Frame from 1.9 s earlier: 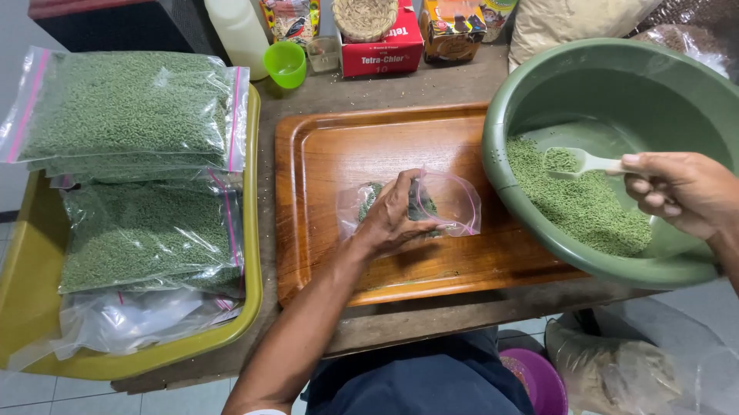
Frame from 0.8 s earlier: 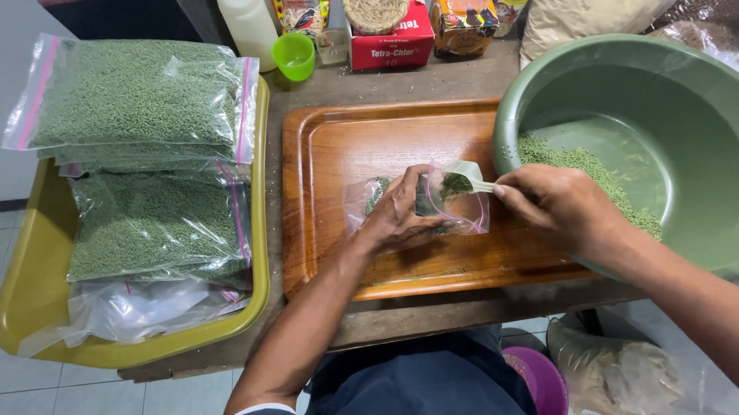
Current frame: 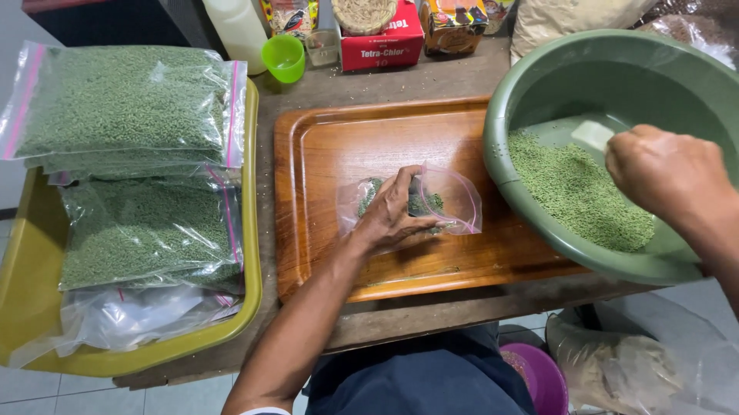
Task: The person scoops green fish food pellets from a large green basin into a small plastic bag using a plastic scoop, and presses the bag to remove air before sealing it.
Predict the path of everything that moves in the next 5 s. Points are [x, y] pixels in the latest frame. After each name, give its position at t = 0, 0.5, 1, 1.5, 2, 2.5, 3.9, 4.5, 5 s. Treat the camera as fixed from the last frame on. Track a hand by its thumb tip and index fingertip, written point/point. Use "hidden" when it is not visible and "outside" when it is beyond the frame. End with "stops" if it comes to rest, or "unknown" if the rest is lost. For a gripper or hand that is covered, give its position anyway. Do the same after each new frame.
white plastic scoop: [598, 138] [600, 137] [574, 133] [555, 126] [549, 117] [542, 143] [560, 177] [595, 160] [544, 161]
right hand: [608, 147]/[623, 162] [621, 140]/[635, 157] [571, 130]/[605, 151] [575, 121]/[587, 138] [560, 116]/[579, 134] [562, 164]/[572, 162] [586, 169]/[578, 183] [641, 158]/[637, 169] [593, 155]/[603, 173]

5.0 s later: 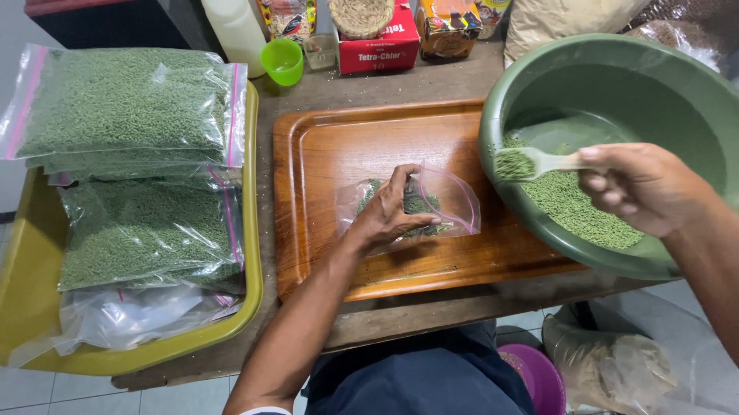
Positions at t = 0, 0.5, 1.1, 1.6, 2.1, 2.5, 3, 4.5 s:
white plastic scoop: [536, 163] [459, 191] [452, 203] [457, 216] [445, 210] [433, 188] [425, 185] [433, 178]
small clear zip bag with pink seal: [412, 203] [412, 205] [412, 208] [405, 215] [397, 205] [388, 191] [386, 196] [402, 175]
left hand: [438, 225]/[420, 172] [438, 225]/[422, 169] [426, 223]/[414, 157] [388, 256]/[380, 217] [425, 253]/[407, 200] [436, 239]/[409, 166] [428, 237]/[408, 170] [429, 220]/[411, 143]
right hand: [582, 157]/[593, 174] [486, 208]/[481, 198] [457, 224]/[459, 216] [471, 236]/[467, 227] [458, 229]/[456, 226] [447, 210]/[445, 206] [435, 209]/[432, 201] [447, 206]/[445, 191]

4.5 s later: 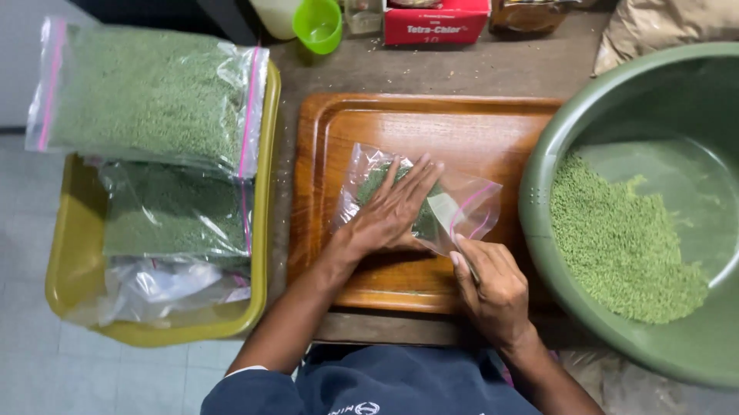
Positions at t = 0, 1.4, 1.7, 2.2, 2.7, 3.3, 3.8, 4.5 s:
white plastic scoop: [449, 220] [616, 209] [593, 191] [593, 202] [607, 215] [629, 220] [619, 222] [473, 211]
left hand: [440, 251]/[437, 167] [438, 265]/[446, 170] [439, 250]/[449, 162] [445, 238]/[441, 169] [439, 232]/[438, 165] [456, 206]/[501, 208] [432, 209]/[436, 218] [420, 211]/[428, 211]
right hand: [456, 256]/[458, 238] [635, 235]/[632, 221] [613, 208]/[608, 200] [621, 207]/[610, 211] [654, 219]/[644, 220] [691, 235]/[670, 229] [689, 240]/[662, 231] [510, 229]/[503, 218]

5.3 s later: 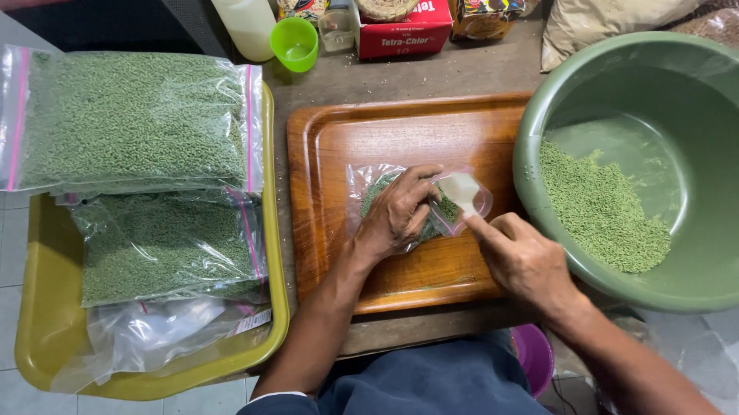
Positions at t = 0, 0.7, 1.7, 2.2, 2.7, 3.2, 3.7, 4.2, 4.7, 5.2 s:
white plastic scoop: [463, 196] [455, 195] [439, 206] [574, 180] [553, 166] [592, 194] [579, 197] [606, 191] [547, 187] [488, 183]
small clear zip bag with pink seal: [416, 204] [423, 200] [418, 199] [419, 200] [432, 201] stops
left hand: [426, 204]/[434, 204] [422, 244]/[401, 194] [444, 240]/[424, 155] [439, 224]/[416, 161] [448, 218]/[431, 167] [450, 226]/[431, 166] [452, 217]/[434, 171] [452, 221]/[432, 170] [452, 219]/[433, 172] [446, 227]/[431, 172]
right hand: [487, 232]/[468, 219] [468, 227]/[466, 227] [448, 242]/[446, 241] [613, 241]/[612, 217] [580, 196]/[570, 176] [619, 214]/[611, 209] [620, 203]/[605, 214] [657, 209]/[636, 206] [606, 206]/[577, 200] [522, 223]/[515, 200]

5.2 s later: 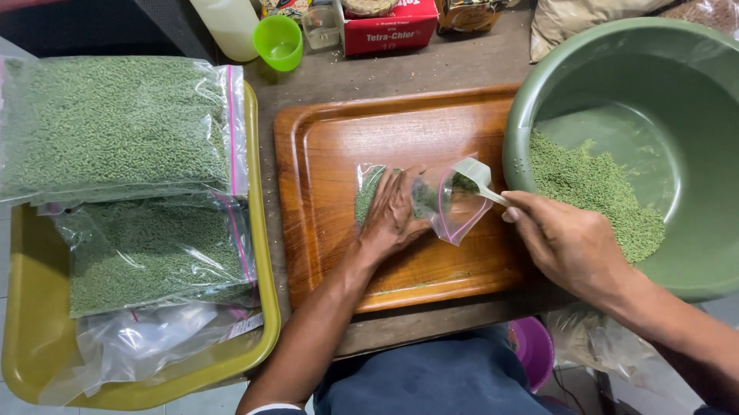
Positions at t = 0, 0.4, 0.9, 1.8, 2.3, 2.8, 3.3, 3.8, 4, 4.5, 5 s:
white plastic scoop: [478, 180] [479, 183] [561, 172] [602, 166] [606, 169] [601, 133] [576, 109] [570, 142] [553, 160] [627, 192] [637, 158]
right hand: [514, 219]/[506, 196] [514, 223]/[505, 200] [590, 205]/[586, 183] [617, 187]/[615, 180] [620, 171]/[626, 173] [612, 137]/[629, 153] [582, 117]/[601, 126] [592, 167]/[601, 167] [585, 194]/[568, 172] [656, 202]/[650, 198] [656, 170]/[652, 166]

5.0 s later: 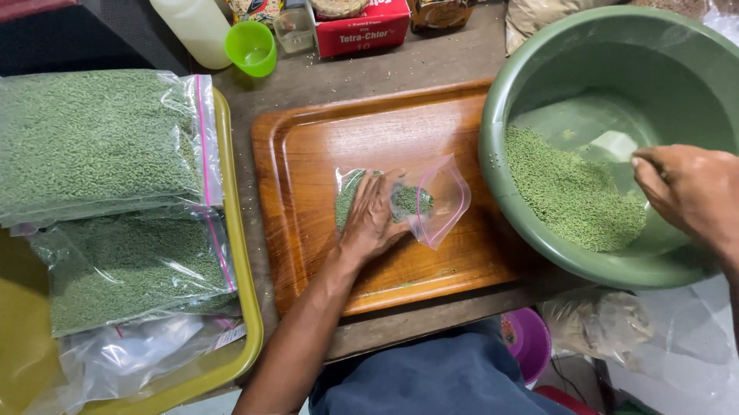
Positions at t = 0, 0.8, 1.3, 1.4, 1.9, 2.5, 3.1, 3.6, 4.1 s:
white plastic scoop: [618, 148] [615, 120] [582, 113] [597, 93] [564, 94] [535, 124] [582, 163] [568, 183] [571, 182]
right hand: [636, 158]/[632, 154] [620, 131]/[642, 151] [602, 101]/[599, 114] [612, 86]/[629, 108] [566, 101]/[587, 123] [557, 150]/[547, 134] [611, 178]/[598, 164] [597, 175]/[590, 199] [611, 164]/[601, 176]

